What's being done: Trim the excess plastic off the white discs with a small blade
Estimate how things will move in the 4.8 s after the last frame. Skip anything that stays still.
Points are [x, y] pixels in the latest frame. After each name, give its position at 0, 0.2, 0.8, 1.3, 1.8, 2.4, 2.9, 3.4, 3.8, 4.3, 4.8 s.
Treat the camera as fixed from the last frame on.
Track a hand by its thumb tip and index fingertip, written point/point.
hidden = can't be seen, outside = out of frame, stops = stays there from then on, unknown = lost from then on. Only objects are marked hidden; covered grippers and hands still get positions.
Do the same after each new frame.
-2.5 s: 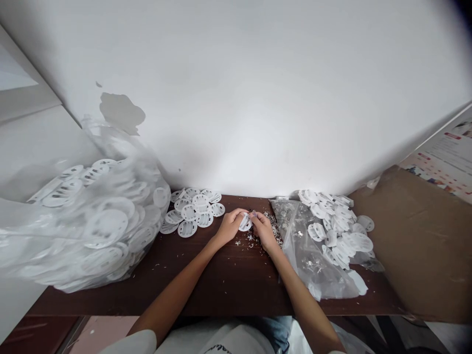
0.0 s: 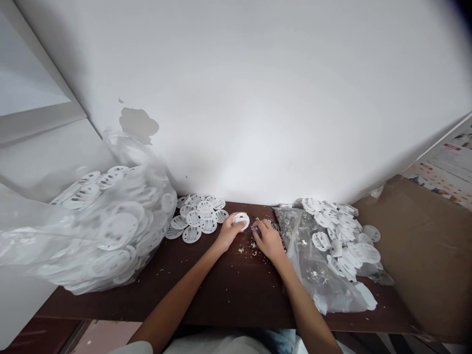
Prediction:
white slotted plastic disc: [241, 221] [244, 221] [248, 221] stops
small purple-handled blade: [255, 229] [256, 228] [261, 226] [265, 224] [263, 226] stops
left hand: [248, 222]/[246, 215] [247, 221]/[246, 212] [245, 220]/[244, 209] [242, 220]/[243, 225] [242, 221]/[243, 227] [242, 220]/[242, 226] [242, 218]/[243, 225] [242, 219]/[243, 223] [242, 219]/[242, 225] [242, 217]/[245, 222] [241, 218]/[244, 229]
right hand: [255, 230]/[251, 227] [252, 227]/[252, 228] [254, 224]/[257, 223] stops

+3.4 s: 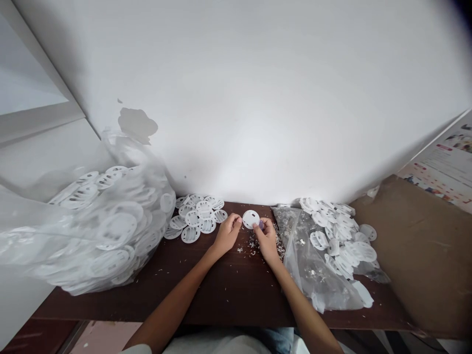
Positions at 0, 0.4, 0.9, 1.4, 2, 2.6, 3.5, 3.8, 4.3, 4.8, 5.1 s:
white slotted plastic disc: [251, 219] [249, 221] [250, 220] [249, 221] [247, 221] [238, 217] [242, 220] [242, 220] [243, 220] [241, 218] [239, 217]
small purple-handled blade: [261, 225] [259, 227] [260, 225] [260, 226] [258, 226] [252, 226] [253, 228] [254, 228] [255, 226] stops

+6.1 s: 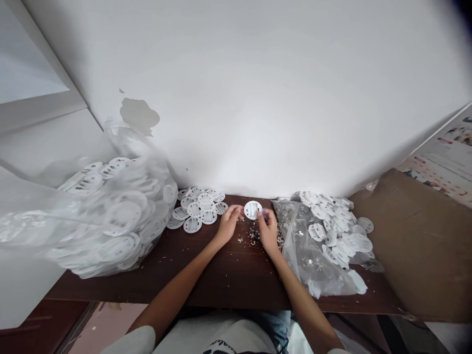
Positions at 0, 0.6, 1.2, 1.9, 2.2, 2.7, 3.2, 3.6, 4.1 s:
white slotted plastic disc: [253, 209] [252, 210] [254, 210] [245, 215] [245, 214] [242, 213] [241, 214] [245, 217] [238, 212]
small purple-handled blade: [263, 214] [263, 214] [264, 213] [258, 213] [257, 215] [254, 214] [254, 218] [260, 210] [262, 214]
left hand: [241, 209]/[244, 209] [247, 213]/[247, 213] [246, 212]/[245, 212] [242, 209]/[243, 206] [242, 209]/[245, 206] [245, 212]/[243, 207] [246, 215]/[245, 209] [250, 217]/[249, 211] [243, 210]/[237, 206]
right hand: [260, 213]/[259, 213] [260, 213]/[259, 213] [260, 212]/[259, 214] [259, 213]/[256, 214] [253, 215]/[252, 213] [253, 218]/[251, 215] [251, 222]/[249, 219] [260, 213]/[258, 207] [259, 214]/[258, 210]

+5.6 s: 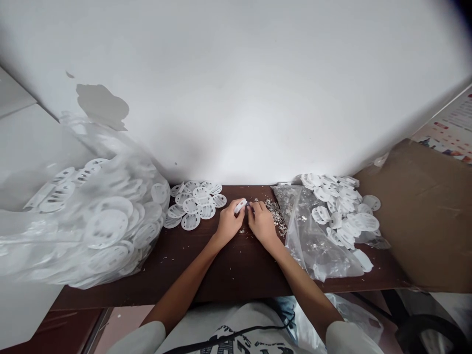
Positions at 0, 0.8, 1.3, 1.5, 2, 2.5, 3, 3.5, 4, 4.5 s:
small purple-handled blade: [251, 205] [251, 206] [251, 207] [253, 205] [279, 207] [262, 218] [263, 218] [266, 214] [259, 210] [257, 199]
left hand: [244, 208]/[246, 199] [245, 209]/[246, 199] [245, 209]/[246, 201] [243, 204]/[242, 198] [237, 200]/[232, 197] [238, 202]/[235, 196] [239, 204]/[237, 197] [239, 204]/[236, 196] [240, 203]/[239, 197] [242, 206]/[237, 193]
right hand: [250, 207]/[248, 205] [250, 208]/[250, 207] [249, 210]/[248, 211] [252, 206]/[251, 202] [277, 210]/[276, 211] [259, 220]/[256, 219] [261, 219]/[259, 219] [265, 215]/[264, 219] [255, 211]/[255, 213] [252, 201]/[252, 201]

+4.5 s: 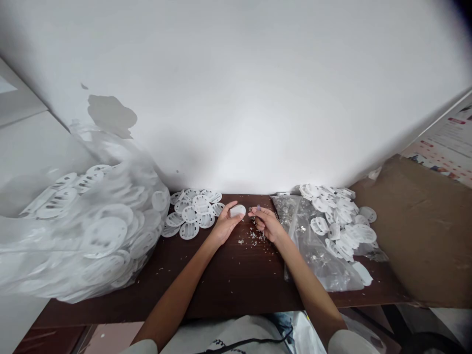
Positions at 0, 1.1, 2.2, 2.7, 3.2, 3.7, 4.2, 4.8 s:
white slotted plastic disc: [237, 211] [238, 213] [237, 215] [246, 220] stops
small purple-handled blade: [258, 208] [272, 207] [260, 212] stops
left hand: [243, 215]/[238, 202] [229, 206]/[242, 205] [229, 207]/[242, 209] [241, 212]/[251, 214] [246, 214]/[248, 216] [242, 210]/[254, 215] [244, 212]/[255, 217] [248, 217]/[246, 218]
right hand: [253, 210]/[253, 211] [264, 206]/[264, 206] [260, 213]/[259, 214] [253, 213]/[251, 211] [251, 215]/[247, 214] stops

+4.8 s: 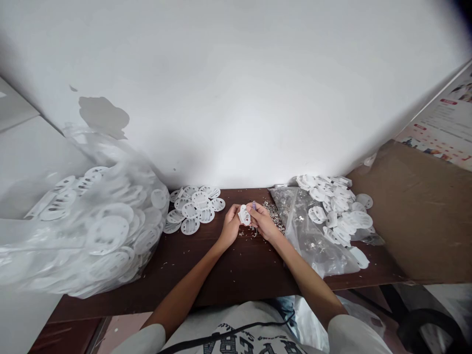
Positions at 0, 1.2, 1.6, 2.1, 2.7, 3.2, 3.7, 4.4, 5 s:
white slotted plastic disc: [244, 215] [241, 215] [246, 208] [245, 211] [238, 203] [238, 204] [237, 206] [231, 203] [237, 206]
small purple-handled blade: [254, 206] [253, 207] [261, 203] [253, 211] [250, 212] [249, 211] [246, 211] [270, 201] [258, 206]
left hand: [245, 210]/[244, 211] [241, 212]/[240, 212] [234, 203]/[243, 207] [239, 201]/[249, 212] [243, 207]/[239, 202] [244, 209]/[239, 205] [242, 210]/[238, 210] [237, 206]/[232, 202] [241, 211]/[237, 203]
right hand: [248, 207]/[247, 209] [246, 211]/[245, 211] [254, 204]/[253, 204] [251, 218]/[245, 213] [249, 212]/[246, 208] [248, 212]/[246, 207] [245, 212]/[243, 208] [266, 196]/[264, 201] [251, 203]/[251, 214]

